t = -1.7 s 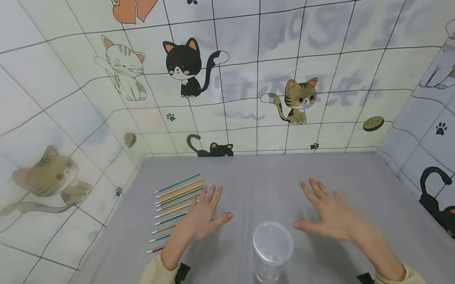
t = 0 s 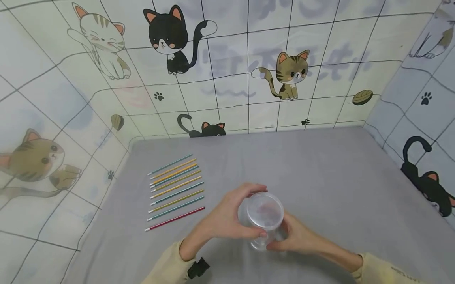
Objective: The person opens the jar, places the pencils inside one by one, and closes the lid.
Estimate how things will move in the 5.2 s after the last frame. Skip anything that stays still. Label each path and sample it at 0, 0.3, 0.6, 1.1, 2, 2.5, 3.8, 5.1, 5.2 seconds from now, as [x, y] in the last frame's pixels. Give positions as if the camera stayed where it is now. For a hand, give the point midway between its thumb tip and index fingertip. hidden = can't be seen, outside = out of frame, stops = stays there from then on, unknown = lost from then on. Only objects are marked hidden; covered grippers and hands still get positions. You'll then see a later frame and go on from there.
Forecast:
clear plastic jar: [263, 229] [262, 227] [263, 226] [264, 226] [263, 205] stops
clear round jar lid: [265, 211] [265, 209] [265, 208] [266, 208] [265, 186] [261, 184] stops
left hand: [269, 211] [270, 210] [272, 210] [276, 208] [268, 185] [266, 183] [265, 181] [269, 183] [269, 183]
right hand: [267, 226] [266, 227] [265, 228] [263, 228] [261, 209] [261, 207] [261, 203] stops

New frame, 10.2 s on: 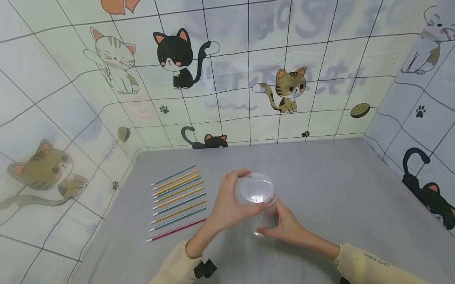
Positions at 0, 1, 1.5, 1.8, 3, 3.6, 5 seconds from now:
clear round jar lid: [256, 189] [228, 225] [240, 242] [244, 246] [244, 258] stops
left hand: [261, 190] [235, 227] [245, 244] [248, 248] [233, 229] [207, 214] [205, 217]

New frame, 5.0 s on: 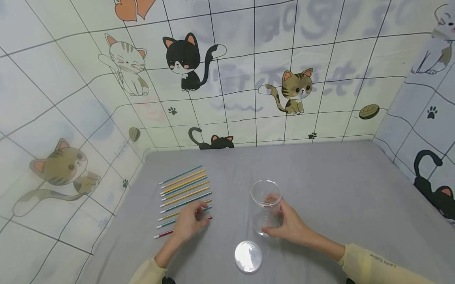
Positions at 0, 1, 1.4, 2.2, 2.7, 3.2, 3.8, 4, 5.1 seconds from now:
red pencil: [183, 227] [184, 227] [185, 225] [200, 200] [215, 183] [243, 164] [262, 153] [264, 153] [263, 179]
left hand: [210, 216] [211, 220] [211, 215] [216, 176] [230, 155] [258, 133] [273, 118] [276, 119] [270, 152]

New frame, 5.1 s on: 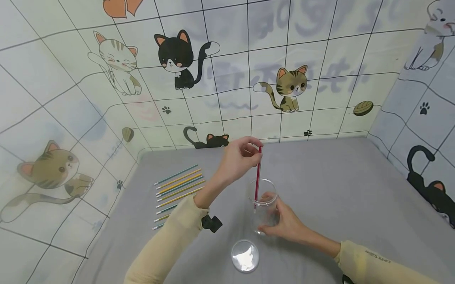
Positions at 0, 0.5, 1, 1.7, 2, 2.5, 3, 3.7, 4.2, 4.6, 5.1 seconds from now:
red pencil: [258, 178] [259, 194] [260, 202] [262, 203] [261, 202] [261, 203] [261, 202] [260, 207] stops
left hand: [265, 151] [263, 166] [263, 175] [265, 178] [263, 178] [260, 177] [255, 178] [238, 178] [222, 184] [215, 188] [208, 194]

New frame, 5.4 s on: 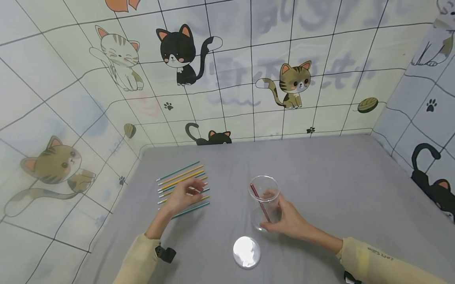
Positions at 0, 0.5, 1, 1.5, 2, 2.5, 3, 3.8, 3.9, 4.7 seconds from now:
teal green pencil: [183, 214] [183, 214] [183, 214] [183, 214] [183, 214] [183, 214] [183, 214] [183, 212] [184, 211] [197, 198]
left hand: [206, 192] [203, 195] [202, 198] [203, 201] [205, 203] [206, 204] [206, 205] [206, 199] [206, 198] [211, 178]

